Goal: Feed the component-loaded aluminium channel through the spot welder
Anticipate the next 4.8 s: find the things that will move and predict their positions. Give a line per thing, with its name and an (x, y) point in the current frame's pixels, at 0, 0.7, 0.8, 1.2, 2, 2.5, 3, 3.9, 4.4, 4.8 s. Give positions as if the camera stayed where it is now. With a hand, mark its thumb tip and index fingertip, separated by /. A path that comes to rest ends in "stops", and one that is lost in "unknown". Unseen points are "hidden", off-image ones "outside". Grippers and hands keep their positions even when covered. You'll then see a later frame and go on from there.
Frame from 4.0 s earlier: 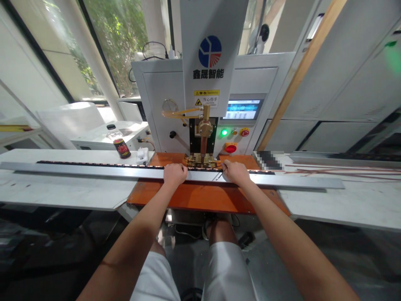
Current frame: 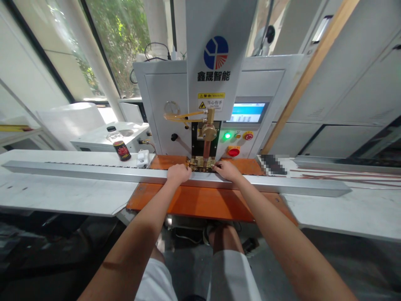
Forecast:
left hand: (189, 168)/(183, 172) (186, 163)/(186, 168) (185, 162)/(188, 167) (179, 160)/(180, 165) (181, 167)/(176, 172) stops

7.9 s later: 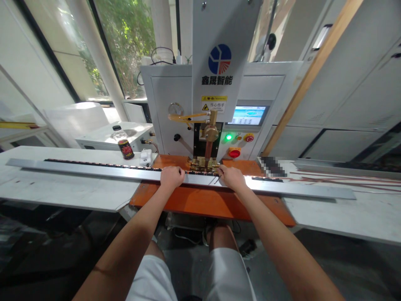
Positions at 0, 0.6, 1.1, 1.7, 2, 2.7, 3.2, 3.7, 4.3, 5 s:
left hand: (182, 169)/(179, 173) (183, 170)/(180, 173) (184, 169)/(181, 173) (184, 169)/(181, 173) (185, 169)/(181, 173) (187, 169)/(184, 173) stops

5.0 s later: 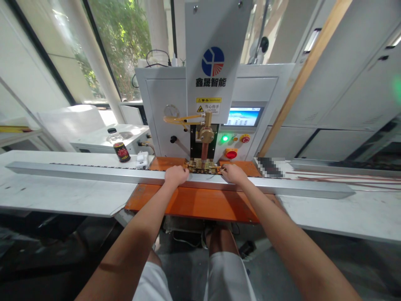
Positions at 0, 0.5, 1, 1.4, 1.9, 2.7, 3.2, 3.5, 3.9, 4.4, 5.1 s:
left hand: (186, 169)/(181, 174) (187, 169)/(181, 174) (187, 169)/(181, 174) (187, 169)/(181, 174) (187, 169)/(181, 174) (186, 162)/(185, 171) (179, 163)/(175, 168) (181, 168)/(177, 173) stops
right hand: (220, 169)/(222, 172) (217, 164)/(218, 169) (212, 166)/(212, 169) stops

